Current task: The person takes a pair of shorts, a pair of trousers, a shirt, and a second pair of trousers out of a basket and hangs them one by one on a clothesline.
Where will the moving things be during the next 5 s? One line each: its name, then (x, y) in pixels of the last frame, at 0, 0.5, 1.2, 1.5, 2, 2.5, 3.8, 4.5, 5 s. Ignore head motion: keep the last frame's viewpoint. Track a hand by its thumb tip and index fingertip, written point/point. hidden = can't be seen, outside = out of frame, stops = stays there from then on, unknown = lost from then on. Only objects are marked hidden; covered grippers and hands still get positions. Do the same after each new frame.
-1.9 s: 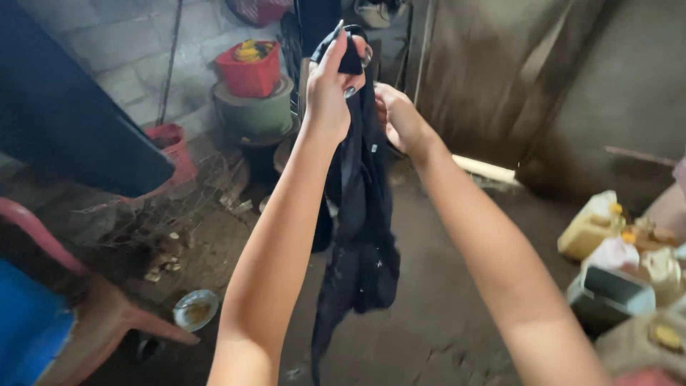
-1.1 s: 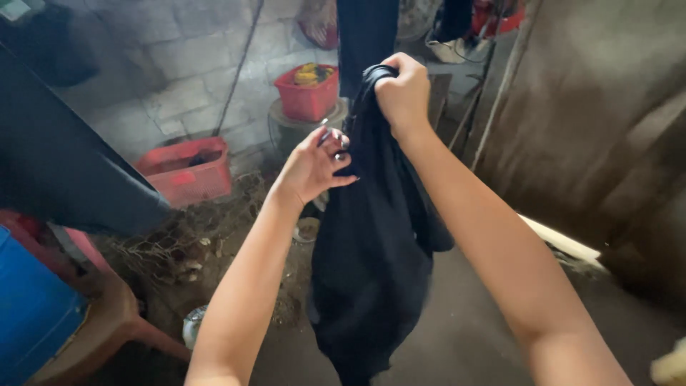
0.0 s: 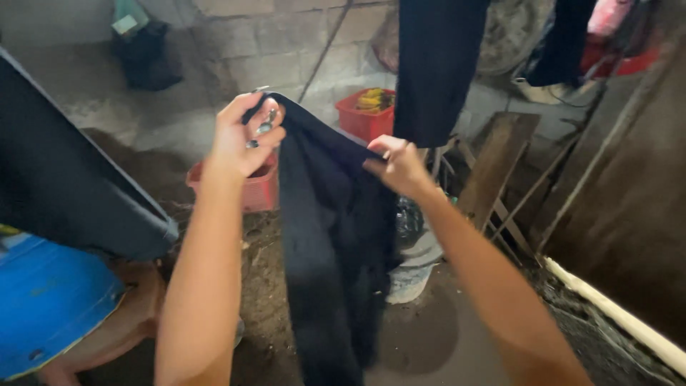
black button-up shirt: (334, 236) (371, 256) (303, 198) (279, 199) (248, 192) (231, 149) (217, 28) (142, 70) (135, 52)
left hand: (256, 93)/(264, 110) (374, 212)/(350, 214) (281, 88)/(303, 96) (262, 60)/(279, 87) (222, 47)/(240, 71) (234, 69)/(227, 59) outside outside outside
right hand: (366, 164)/(367, 151) (295, 119)/(290, 93) (337, 243)/(335, 243) (341, 239)/(337, 220) (336, 166)/(335, 165) outside outside outside outside

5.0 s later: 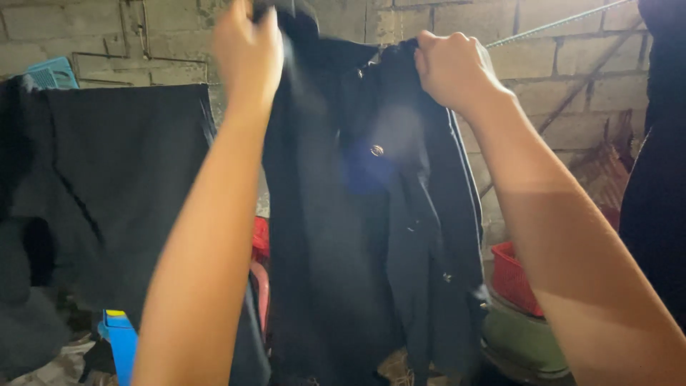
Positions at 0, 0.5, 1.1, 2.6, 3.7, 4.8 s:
black button-up shirt: (364, 204) (383, 184) (378, 182) (343, 196) (370, 202) (363, 206)
dark grey trousers: (107, 204) (107, 204) (12, 230) (35, 200) stops
left hand: (291, 38)/(278, 37) (271, 20)/(270, 5) (114, 101)/(87, 87) (242, 116)/(223, 103) (191, 164)/(201, 178) unknown
right hand: (420, 53)/(431, 51) (503, 12)/(508, 17) (502, 10)/(511, 22) (499, 27)/(511, 42) (514, 31)/(523, 45) (516, 35)/(526, 52)

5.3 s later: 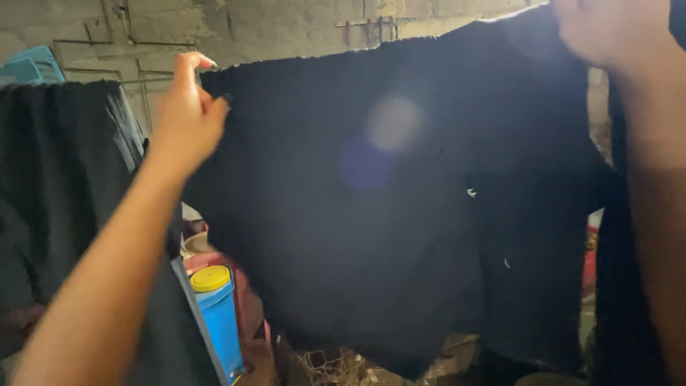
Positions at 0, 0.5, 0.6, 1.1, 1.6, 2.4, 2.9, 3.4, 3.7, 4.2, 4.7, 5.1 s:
black button-up shirt: (397, 193) (358, 182) (337, 193) (321, 181) (311, 198) (325, 175) (363, 187) (350, 186) (368, 179) (387, 189) (382, 201) (370, 202)
left hand: (223, 98)/(203, 65) (266, 97)/(252, 84) (379, 119)/(355, 117) (293, 8)/(282, 24) (271, 49)/(275, 48) (286, 46)/(264, 39) (367, 1)/outside (286, 63)/(265, 55) (379, 13)/(362, 0) (408, 97)/(388, 93) (413, 184)/(400, 198) (367, 91)/(352, 78)
right hand: outside/(578, 14) outside/(578, 6) outside/(579, 2) outside (445, 66)/(461, 64) (460, 9)/(458, 11) outside (584, 51)/(625, 14) (599, 63)/(642, 16) (626, 68)/(668, 18) (637, 79)/(661, 45) (633, 90)/(660, 52)

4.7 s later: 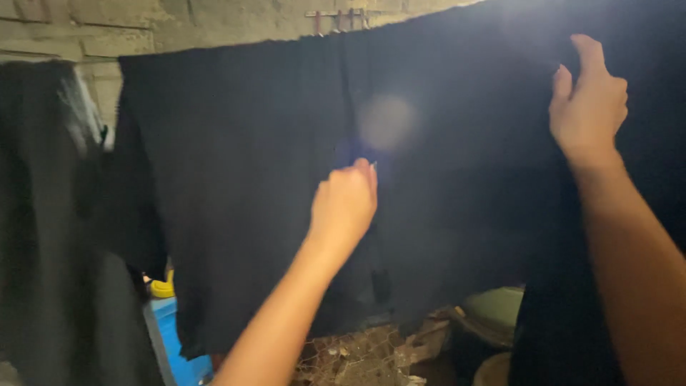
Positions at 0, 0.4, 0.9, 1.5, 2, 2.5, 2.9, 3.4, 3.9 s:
black button-up shirt: (343, 182) (332, 184) (323, 138) (323, 138) (323, 138) (323, 138) (314, 121) (305, 56) (379, 96)
black trousers: (622, 172) (622, 172) (622, 172) (622, 172) (666, 79) (648, 61) (570, 54) (622, 48) (575, 63)
left hand: (371, 162)/(360, 177) (328, 71)/(314, 57) (375, 76)/(361, 49) (530, 134)/(499, 80) (518, 115)/(484, 63) (471, 73)/(442, 31) (381, 53)/(358, 17) (315, 70)/(294, 29) (407, 52)/(402, 45)
right hand: (563, 73)/(581, 44) (560, 82)/(580, 49) (540, 116)/(555, 90) (680, 107)/outside outside outside outside outside outside

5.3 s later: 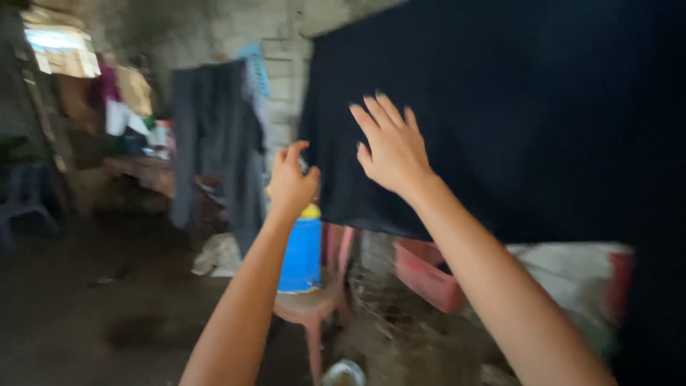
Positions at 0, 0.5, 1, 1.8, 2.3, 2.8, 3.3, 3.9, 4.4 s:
dark grey trousers: (214, 139) (214, 139) (250, 176) (409, 187) (412, 195) (406, 190) stops
left hand: (314, 168)/(304, 141) (289, 167)/(277, 127) (283, 160)/(272, 121) (317, 139)/(277, 117) (292, 142)/(282, 135) (356, 212)/(343, 182) (419, 385)/(447, 349) outside unknown
right hand: (362, 148)/(355, 106) (339, 134)/(332, 95) (316, 134)/(349, 102) outside (653, 222)/outside (566, 309)/(587, 277) outside unknown

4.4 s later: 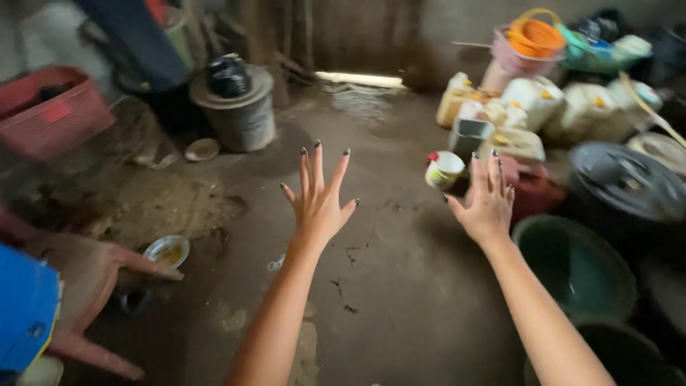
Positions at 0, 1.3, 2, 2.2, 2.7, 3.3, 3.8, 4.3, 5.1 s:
left hand: (352, 205)/(345, 153) outside outside outside outside outside outside outside outside
right hand: (449, 200)/(476, 158) outside outside outside outside outside outside outside outside

